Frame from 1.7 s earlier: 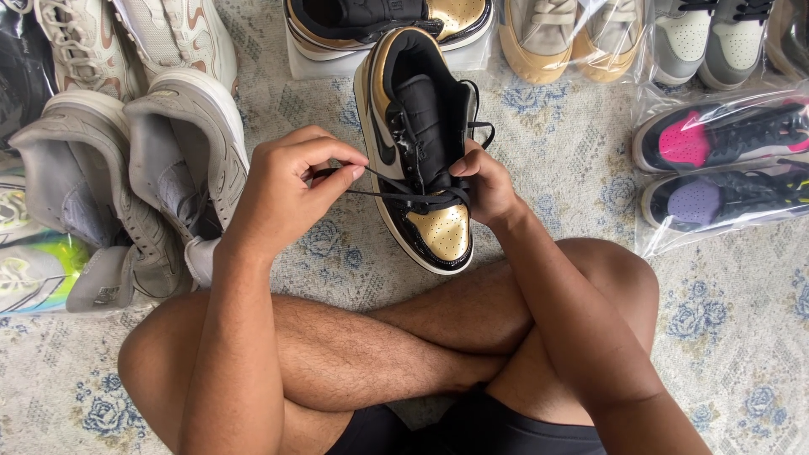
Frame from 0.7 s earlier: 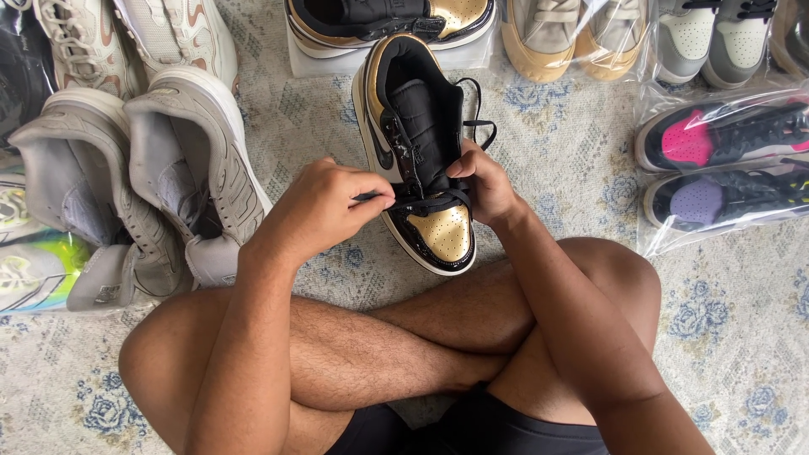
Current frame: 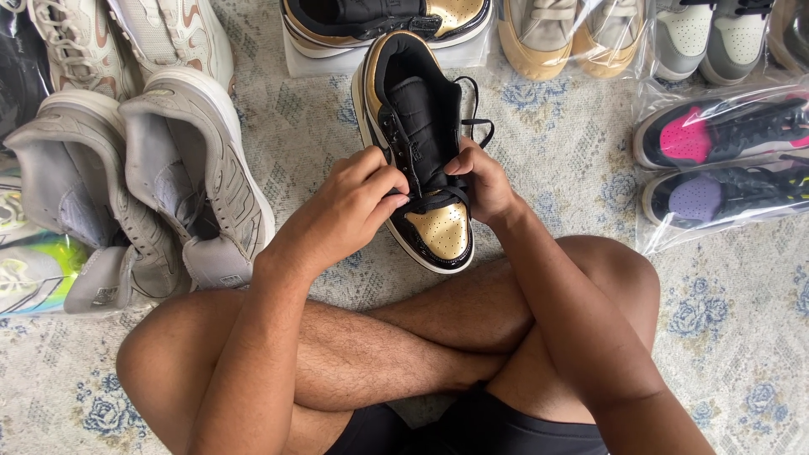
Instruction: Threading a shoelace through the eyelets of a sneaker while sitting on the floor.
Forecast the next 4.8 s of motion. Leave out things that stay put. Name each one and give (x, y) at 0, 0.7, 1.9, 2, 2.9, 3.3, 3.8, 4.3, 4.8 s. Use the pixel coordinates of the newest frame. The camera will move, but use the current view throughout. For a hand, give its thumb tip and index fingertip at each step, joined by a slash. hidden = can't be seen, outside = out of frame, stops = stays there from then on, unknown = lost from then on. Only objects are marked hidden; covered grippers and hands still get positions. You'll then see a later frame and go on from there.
black, white and gold sneaker: (416, 152) (425, 143) (430, 137) (431, 138) (430, 122) (428, 119) (427, 122) (423, 126) (423, 129)
black shoelace: (427, 198) (429, 191) (426, 186) (426, 187) (425, 165) (419, 160) (422, 163) (416, 168) (417, 170)
left hand: (397, 200)/(396, 195) (407, 187)/(406, 188) (399, 175)/(405, 183) (400, 174)/(408, 180) (391, 151)/(397, 151) (392, 148)/(402, 149) (407, 155)/(409, 149) (402, 159)/(402, 162) (401, 158)/(401, 162)
right hand: (460, 172)/(438, 158) (459, 167)/(438, 150) (461, 162)/(438, 145) (461, 157)/(436, 141) (454, 136)/(484, 78) (429, 170)/(431, 144) (432, 163)/(433, 153) (427, 168)/(429, 156) (431, 157)/(429, 152)

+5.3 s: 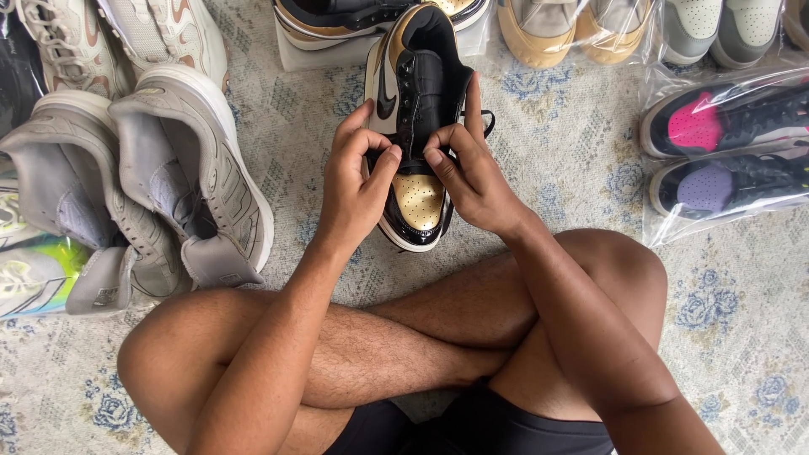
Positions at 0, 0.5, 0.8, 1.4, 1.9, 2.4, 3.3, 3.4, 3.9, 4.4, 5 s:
black, white and gold sneaker: (418, 126) (418, 123) (417, 122) (419, 119) (422, 117) (421, 112) (427, 109) stops
left hand: (397, 156)/(391, 158) (401, 156)/(391, 157) (397, 152)/(392, 154) (394, 149)/(392, 150) (396, 157)/(392, 148) (406, 160)/(392, 152) (407, 162)/(399, 152) (412, 163)/(400, 155) (406, 163)/(398, 162) (407, 165)/(401, 157) (413, 164)/(412, 157)
right hand: (428, 155)/(427, 156) (436, 156)/(432, 158) (441, 153)/(430, 139) (444, 147)/(439, 156) (429, 158)/(422, 146) (426, 165)/(418, 144) (427, 168)/(421, 149) (428, 169)/(420, 147) (425, 170)/(418, 152) (430, 165)/(422, 150) (437, 163)/(429, 147)

